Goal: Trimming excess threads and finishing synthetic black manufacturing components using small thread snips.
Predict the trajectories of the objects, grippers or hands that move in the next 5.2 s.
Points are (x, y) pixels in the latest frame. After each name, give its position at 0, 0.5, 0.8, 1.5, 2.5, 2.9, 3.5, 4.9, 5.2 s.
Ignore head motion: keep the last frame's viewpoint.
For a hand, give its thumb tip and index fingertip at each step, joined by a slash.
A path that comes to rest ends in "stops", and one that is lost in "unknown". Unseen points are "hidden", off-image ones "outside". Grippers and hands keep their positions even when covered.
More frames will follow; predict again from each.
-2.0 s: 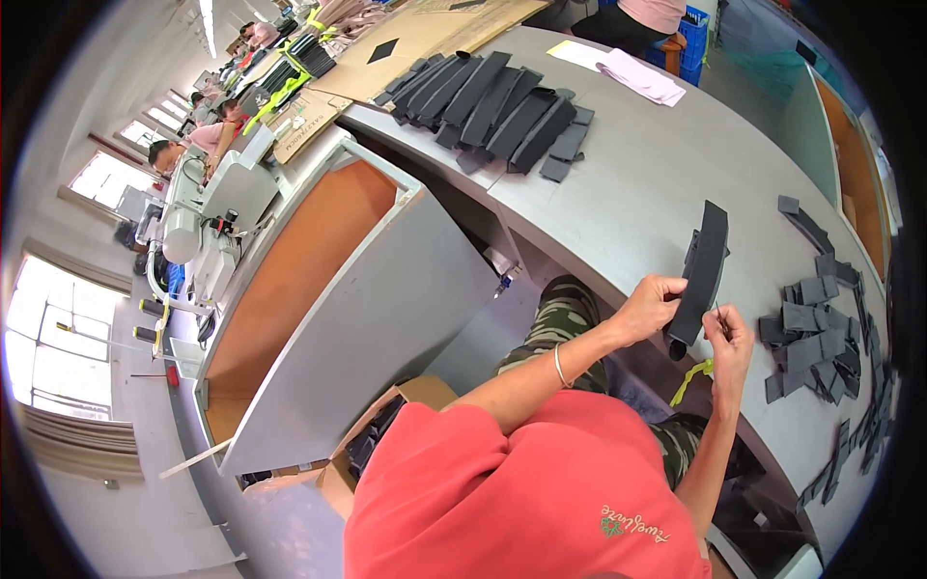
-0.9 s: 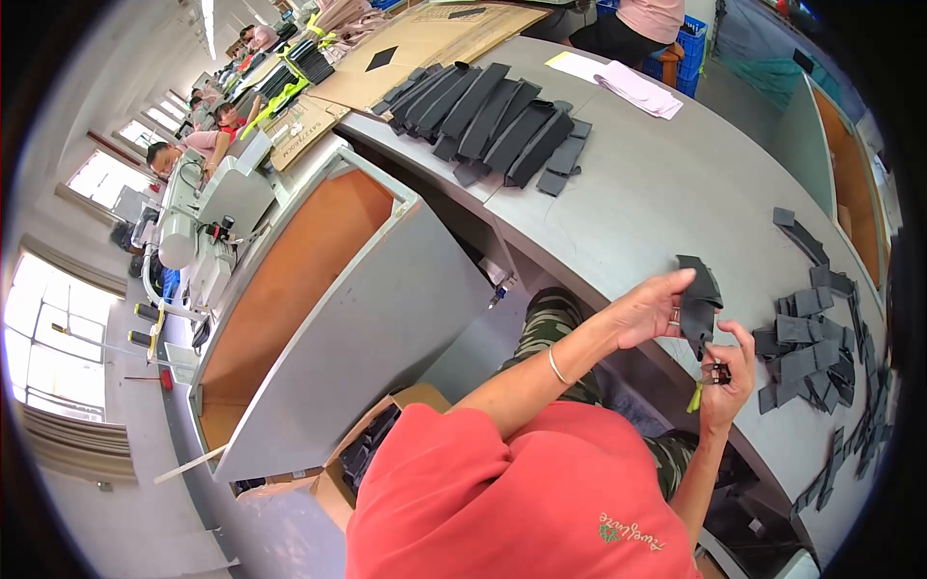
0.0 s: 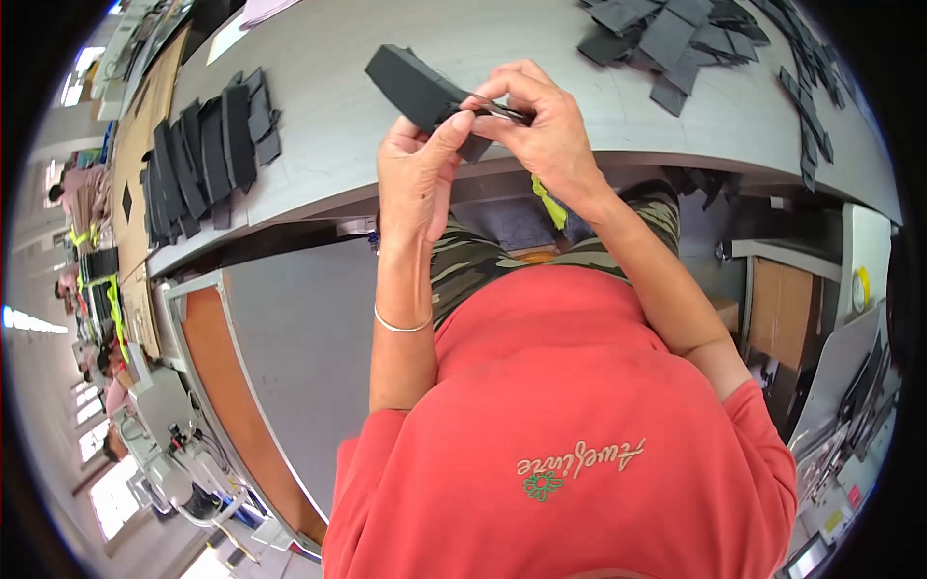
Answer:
black stitched fabric strap: (427, 97) (430, 111) (436, 106) (441, 103) (457, 104) (453, 103) (438, 99) (491, 202) (499, 199)
thread snips with yellow-green ribbon: (501, 110) (527, 120) (519, 124) (515, 133) (532, 142) (548, 129) (507, 155) (532, 80) (514, 96)
left hand: (458, 114)/(452, 100) (439, 109)/(439, 105) (445, 100)/(449, 99) (448, 98)/(455, 99) (458, 101)/(471, 102) (456, 100)/(470, 104) (459, 102)/(462, 112) (468, 114)/(497, 102) (483, 117)/(503, 110)
right hand: (475, 120)/(474, 105) (525, 127)/(519, 105) (522, 130)/(516, 113) (524, 138)/(514, 123) (534, 146)/(521, 137) (539, 137)/(533, 127) (512, 166)/(506, 151) (544, 90)/(525, 75) (523, 100)/(512, 87)

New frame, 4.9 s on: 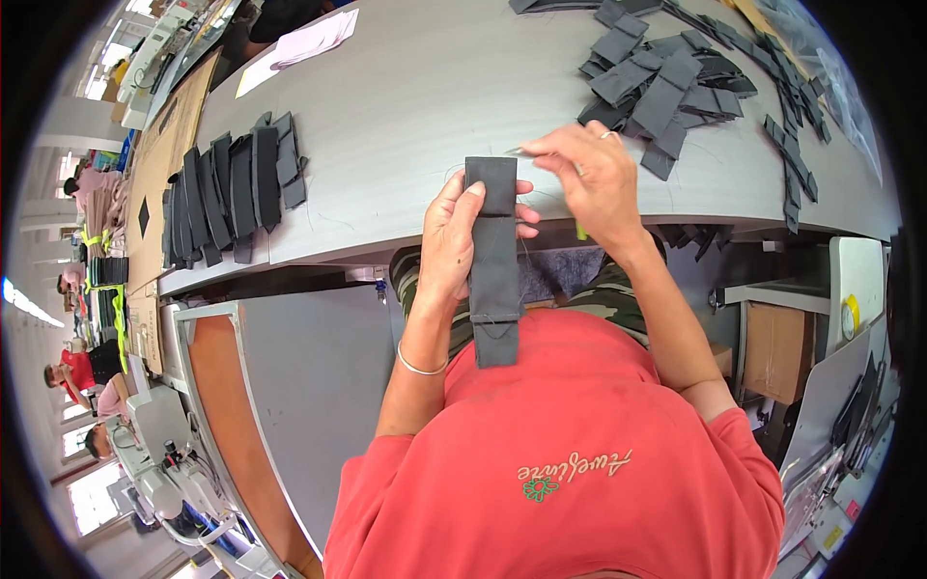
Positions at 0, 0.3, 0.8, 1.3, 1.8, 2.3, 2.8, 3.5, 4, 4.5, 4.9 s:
black stitched fabric strap: (494, 261) (501, 258) (497, 262) (492, 258) (521, 252) (500, 259) (508, 257) (499, 245) (507, 252) (514, 261) (517, 266)
thread snips with yellow-green ribbon: (533, 152) (517, 167) (516, 207) (540, 189) (561, 194) (511, 216) (508, 203) (522, 218) (506, 236) (497, 228) (505, 224)
left hand: (477, 182)/(502, 171) (490, 184)/(507, 177) (466, 176)/(483, 152) (468, 176)/(470, 187) (487, 177)/(491, 189) (449, 177)/(444, 193) (466, 184)/(453, 203) (438, 169)/(437, 191) (444, 171)/(457, 178) (454, 168)/(458, 192) (453, 165)/(460, 193)
right hand: (543, 161)/(527, 147) (524, 171)/(516, 159) (514, 203)/(502, 177) (527, 199)/(522, 182) (553, 197)/(545, 187) (512, 220)/(487, 208) (525, 218)/(496, 207) (526, 226)/(513, 208) (513, 235)/(503, 224) (505, 231)/(498, 219) (511, 225)/(504, 213)

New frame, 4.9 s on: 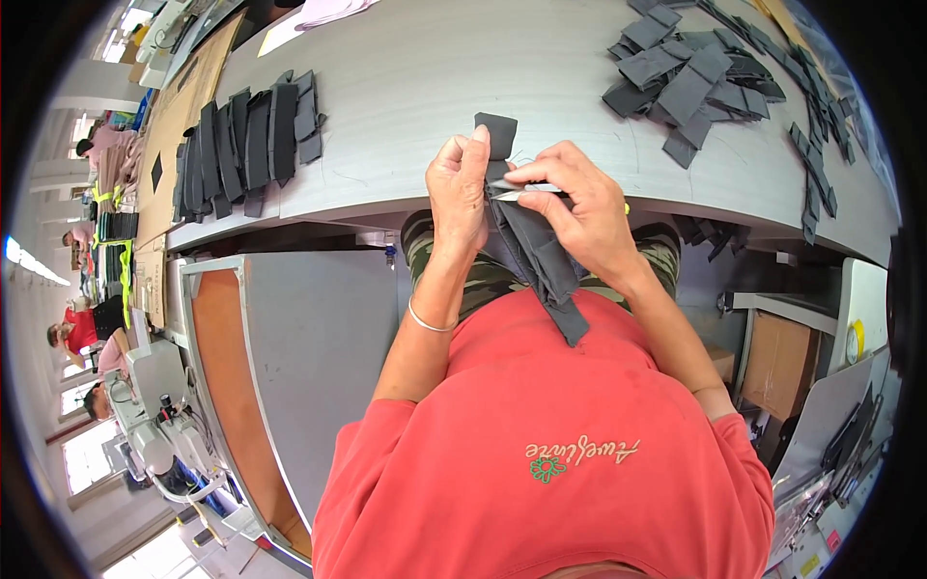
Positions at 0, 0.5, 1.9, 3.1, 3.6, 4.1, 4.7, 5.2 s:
black stitched fabric strap: (532, 234) (498, 212) (514, 137) (447, 151) (466, 157) (470, 159) (472, 135) (481, 153)
thread snips with yellow-green ribbon: (524, 190) (565, 312) (558, 211) (562, 174) (560, 177) (557, 176) (558, 173) (545, 207)
left hand: (476, 127)/(481, 156) (442, 123)/(459, 138) (513, 159)/(502, 142) (499, 175)/(473, 169) (506, 181)/(481, 179) (513, 183)/(490, 182) (476, 143)/(485, 138) (470, 143)/(472, 146)
right hand: (530, 191)/(523, 178) (538, 312)/(545, 305) (569, 203)/(555, 199) (554, 176)/(544, 166) (554, 177)/(545, 168) (550, 176)/(543, 170) (536, 184)/(539, 155) (539, 198)/(531, 180)

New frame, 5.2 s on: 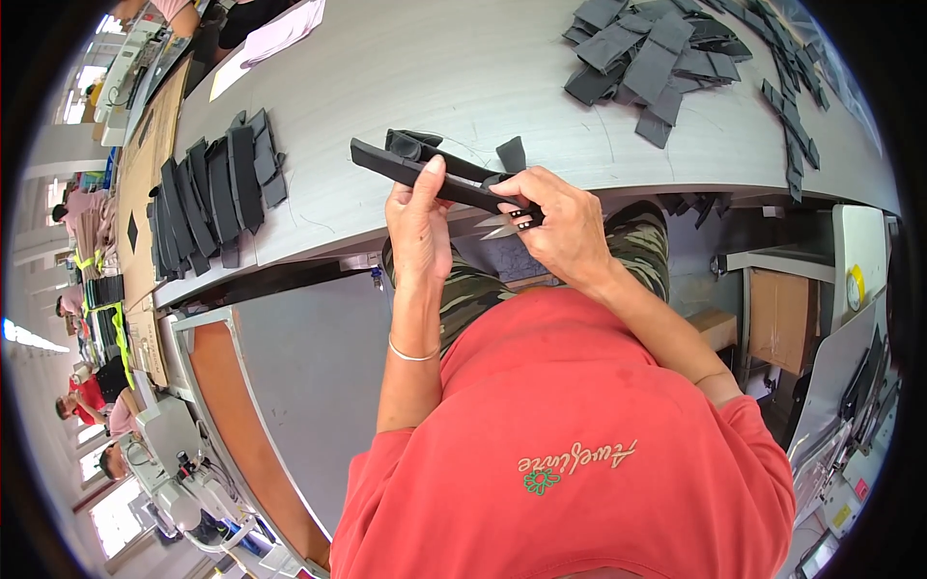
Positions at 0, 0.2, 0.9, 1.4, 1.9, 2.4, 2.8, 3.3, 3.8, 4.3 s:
black stitched fabric strap: (446, 171) (443, 170) (435, 158) (434, 156) (454, 184) (471, 216) (464, 212) (473, 198) (484, 204) (502, 196)
thread snips with yellow-green ribbon: (521, 216) (522, 207) hidden hidden (557, 134) (525, 138) (507, 151) (553, 157) (542, 150) (531, 98)
left hand: (433, 162)/(435, 164) (431, 172)/(425, 162) (471, 189)/(432, 152) (477, 186)/(439, 141) (458, 171)/(418, 136) (464, 185)/(464, 149) (451, 183)/(469, 160) (470, 183)/(449, 140) (486, 199)/(456, 163) (506, 221)/(505, 156)
right hand: (513, 207)/(503, 190) (517, 208)/(504, 185) (502, 177)/(498, 166) (509, 178)/(498, 171) (556, 143)/(540, 126) (523, 145)/(516, 128) (523, 154)/(517, 143) (547, 159)/(537, 147) (520, 164)/(511, 146) (511, 108)/(511, 112)

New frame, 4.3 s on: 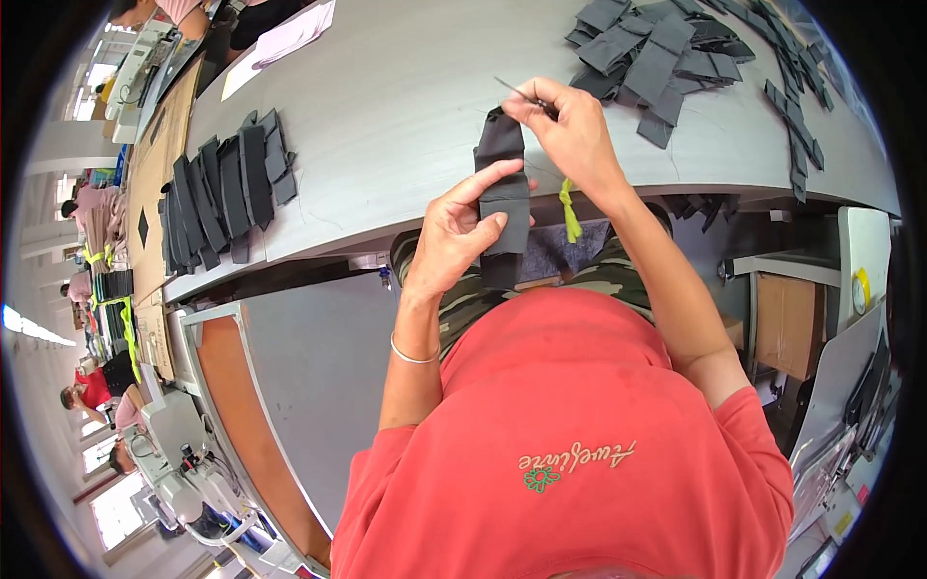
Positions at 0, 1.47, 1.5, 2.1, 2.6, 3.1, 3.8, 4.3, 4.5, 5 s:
black stitched fabric strap: (503, 195) (491, 180) (491, 181) (478, 195) (474, 194) (475, 191) (489, 200) (502, 204) (500, 204) (492, 204)
thread snips with yellow-green ribbon: (530, 100) (516, 185) (516, 186) (540, 177) (530, 194) (494, 223) (532, 190) (519, 170) (520, 162) (533, 157)
left hand: (506, 220)/(505, 157) (492, 213)/(488, 143) (492, 213)/(489, 144) (471, 209)/(480, 154) (472, 205)/(481, 156) (470, 200)/(481, 157) (463, 165)/(474, 160) (489, 180)/(503, 193) (487, 182)/(499, 195) (479, 181)/(492, 196)
right hand: (510, 110)/(511, 114) (516, 188)/(508, 180) (517, 188)/(508, 181) (531, 179)/(532, 170) (525, 201)/(525, 192) (509, 225)/(507, 209) (525, 191)/(509, 178) (535, 167)/(526, 164) (541, 159)/(526, 155) (550, 159)/(536, 153)

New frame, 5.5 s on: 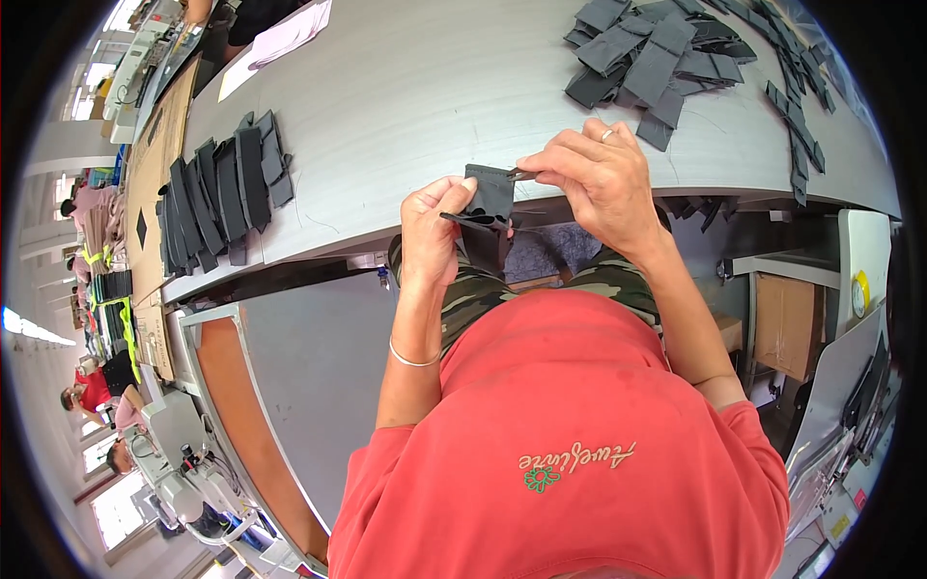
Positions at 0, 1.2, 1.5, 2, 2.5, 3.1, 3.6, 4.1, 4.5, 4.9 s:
black stitched fabric strap: (487, 207) (488, 239) (454, 176) (463, 175) (464, 178) (468, 172) (465, 175) (481, 165) (480, 184) (483, 185)
thread snips with yellow-green ribbon: (527, 175) (574, 146) (553, 188) (519, 203) (517, 205) (500, 209) (508, 207) (545, 190) (529, 222) (543, 168)
left hand: (468, 179)/(482, 195) (487, 211)/(480, 192) (474, 201)/(449, 198) (480, 197)/(461, 199) (482, 195)/(466, 193) (491, 198)/(474, 194) (486, 197)/(472, 195) (493, 205)/(468, 167) (481, 207)/(449, 160) (487, 204)/(432, 139)
right hand: (547, 173)/(536, 168) (562, 153)/(553, 138) (550, 198)/(534, 182) (534, 207)/(529, 198) (527, 211)/(523, 199) (508, 215)/(511, 201) (519, 211)/(517, 197) (516, 207)/(515, 198) (508, 229)/(511, 219) (530, 187)/(526, 162)

